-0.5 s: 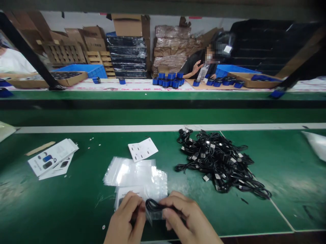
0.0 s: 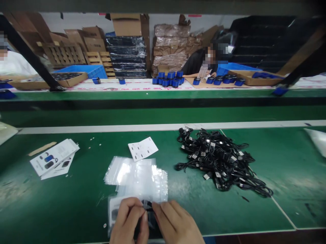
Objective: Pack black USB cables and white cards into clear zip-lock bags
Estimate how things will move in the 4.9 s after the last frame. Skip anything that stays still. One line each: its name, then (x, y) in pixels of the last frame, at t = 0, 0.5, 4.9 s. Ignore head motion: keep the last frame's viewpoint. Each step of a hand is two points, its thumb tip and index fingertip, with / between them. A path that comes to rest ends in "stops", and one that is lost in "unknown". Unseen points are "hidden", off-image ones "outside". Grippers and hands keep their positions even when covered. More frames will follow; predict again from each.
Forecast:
clear zip-lock bag with a card inside: (130, 216) (135, 211) hidden
right hand: (160, 214)/(151, 207) (155, 223)/(147, 219) (158, 191)/(158, 191)

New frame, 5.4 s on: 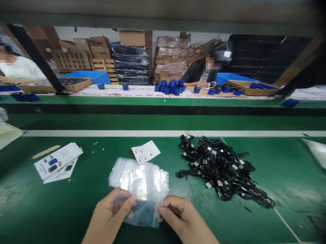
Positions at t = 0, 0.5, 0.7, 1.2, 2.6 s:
clear zip-lock bag: (143, 212) (138, 210) (140, 216) (141, 217) (134, 213)
right hand: (158, 208)/(157, 217) (149, 222)/(133, 226) (147, 221)/(133, 226) (146, 224)/(133, 221) (142, 169)/(138, 154)

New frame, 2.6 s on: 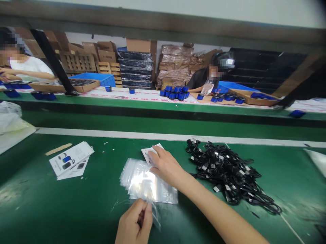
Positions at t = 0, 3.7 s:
clear zip-lock bag: (148, 211) (158, 209)
white printed card: (152, 153) (153, 206)
left hand: (150, 204)/(145, 224) (169, 206)/(168, 219)
right hand: (153, 169)/(149, 155) (191, 183)/(190, 174)

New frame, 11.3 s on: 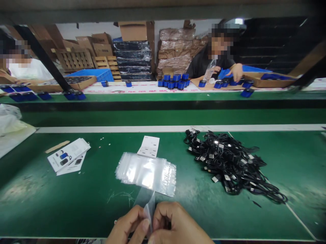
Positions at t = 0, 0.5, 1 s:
clear zip-lock bag: (146, 206) (136, 199) (134, 201)
right hand: (151, 243)/(160, 234) (156, 212)/(153, 220) (159, 163)/(149, 149)

